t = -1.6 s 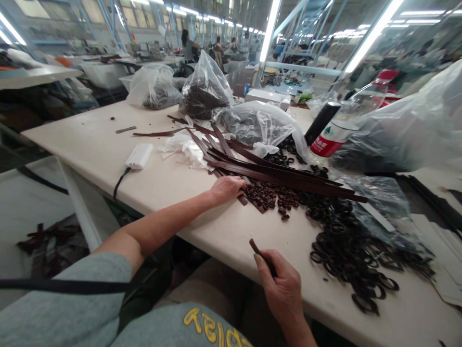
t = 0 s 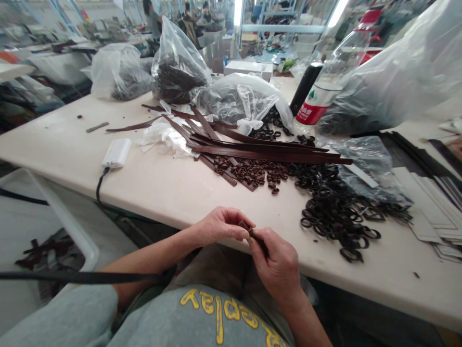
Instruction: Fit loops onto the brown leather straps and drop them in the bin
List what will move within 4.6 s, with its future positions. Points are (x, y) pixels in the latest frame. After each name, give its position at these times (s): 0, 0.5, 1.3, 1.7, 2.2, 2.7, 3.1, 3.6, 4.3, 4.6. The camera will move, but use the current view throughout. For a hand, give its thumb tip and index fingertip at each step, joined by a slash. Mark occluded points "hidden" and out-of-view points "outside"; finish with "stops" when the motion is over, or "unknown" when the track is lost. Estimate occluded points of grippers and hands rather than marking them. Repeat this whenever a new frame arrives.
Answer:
brown leather strap with plastic-wrapped middle: (259, 242) (251, 238) (245, 243) (245, 242) (240, 233) (236, 233) (289, 262) (292, 273) (298, 272) (285, 270)
small brown leather loop: (250, 232) (243, 229) (239, 233) (244, 238) (250, 246) (252, 249) (321, 237) (365, 251) (340, 269) (333, 273)
left hand: (250, 237)/(252, 228) (244, 239)/(245, 229) (243, 241)/(239, 231) (245, 248)/(242, 237) (253, 256)/(251, 244) (254, 259)/(250, 246) (270, 301)/(276, 248) (292, 322)/(295, 280) (251, 248)/(260, 244) (244, 260)/(240, 256)
right hand: (251, 238)/(248, 240) (250, 244)/(247, 248) (247, 253)/(245, 260) (243, 254)/(242, 256) (246, 250)/(244, 256) (246, 251)/(245, 260) (308, 238)/(295, 249) (354, 248)/(327, 258) (359, 270)/(330, 269) (307, 310)/(277, 307)

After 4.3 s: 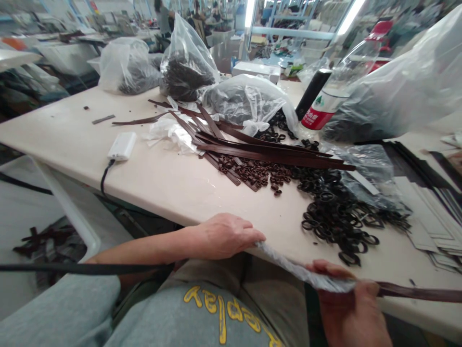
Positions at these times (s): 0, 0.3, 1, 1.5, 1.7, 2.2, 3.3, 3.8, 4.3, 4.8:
brown leather strap with plastic-wrapped middle: (300, 272) (287, 270) (259, 272) (275, 267) (274, 269) (261, 274) (254, 262) (263, 254) (262, 251) (266, 257)
left hand: (254, 246)/(263, 243) (246, 258)/(242, 254) (238, 269)/(251, 259) (221, 226)/(226, 225) (221, 218)/(223, 221) (233, 240)/(234, 244) (250, 262)/(251, 261) (255, 250)/(259, 249) (249, 248)/(256, 249) (252, 250)/(256, 253)
right hand: (359, 274)/(331, 271) (307, 308)/(277, 305) (266, 281)/(267, 280) (284, 286)/(288, 294) (285, 285)/(295, 301) (260, 286)/(256, 276) (249, 262)/(242, 263) (260, 251)/(250, 246) (259, 255)/(256, 245) (258, 257)/(255, 249)

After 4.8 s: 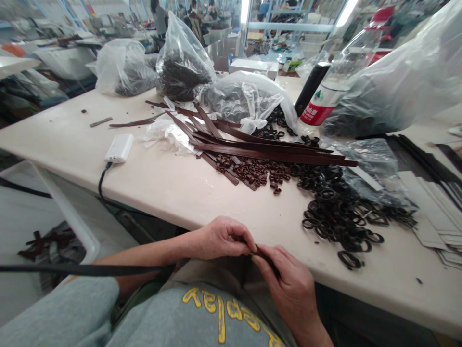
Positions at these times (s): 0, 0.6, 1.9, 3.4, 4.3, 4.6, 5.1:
brown leather strap with plastic-wrapped middle: (265, 258) (261, 256) (284, 248) (291, 240) (287, 249) (278, 246) (258, 234)
small brown leather loop: hidden hidden hidden (265, 212) (276, 237) (271, 238) (267, 243)
left hand: (250, 251)/(254, 254) (249, 248)/(252, 246) (244, 213)/(245, 216) (266, 215)/(267, 210) (277, 243)/(278, 233) (272, 238)/(270, 234) (270, 248)/(266, 240)
right hand: (257, 258)/(254, 250) (257, 255)/(254, 253) (278, 247)/(276, 252) (283, 237)/(282, 242) (276, 244)/(273, 246) (270, 246)/(265, 246) (260, 245)/(256, 254)

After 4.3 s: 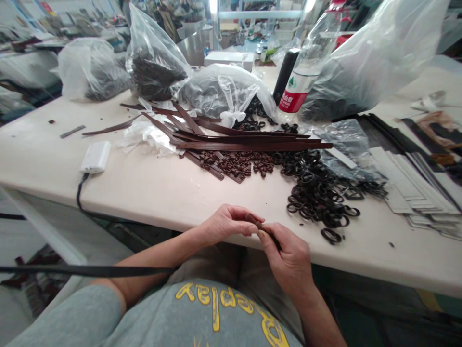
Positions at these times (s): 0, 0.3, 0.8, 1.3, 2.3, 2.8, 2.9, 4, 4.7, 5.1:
brown leather strap with plastic-wrapped middle: (270, 235) (262, 234) (242, 225) (243, 230) (248, 231) (245, 224) (247, 232) (248, 242) stops
small brown leather loop: (259, 226) (253, 227) (249, 233) (247, 230) (244, 225) (248, 227) (245, 226) (231, 209) (223, 206) (216, 202)
left hand: (259, 231)/(261, 221) (254, 227)/(253, 223) (252, 236)/(250, 229) (242, 216)/(239, 216) (247, 227)/(246, 220) (248, 231)/(248, 223) (247, 231)/(247, 223) (240, 222)/(241, 218) (241, 226)/(242, 220) (233, 219)/(234, 214)
right hand: (260, 232)/(258, 234) (255, 235)/(251, 235) (245, 236)/(244, 245) (245, 237)/(243, 234) (245, 236)/(244, 247) (245, 235)/(243, 241) (245, 238)/(244, 247) (239, 248)/(239, 240) (252, 237)/(244, 236) (252, 234)/(243, 234)

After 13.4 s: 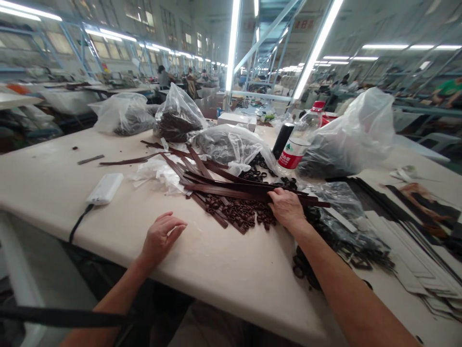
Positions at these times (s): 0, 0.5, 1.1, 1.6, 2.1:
plain brown leather strap: (263, 196) (258, 194) (266, 323) (285, 338) (281, 343)
left hand: (184, 225)/(185, 229) (186, 228)/(190, 226) (210, 234)/(220, 235) (261, 292)/(262, 277) (261, 311)/(259, 311)
right hand: (272, 201)/(270, 197) (276, 207)/(278, 207) outside outside outside

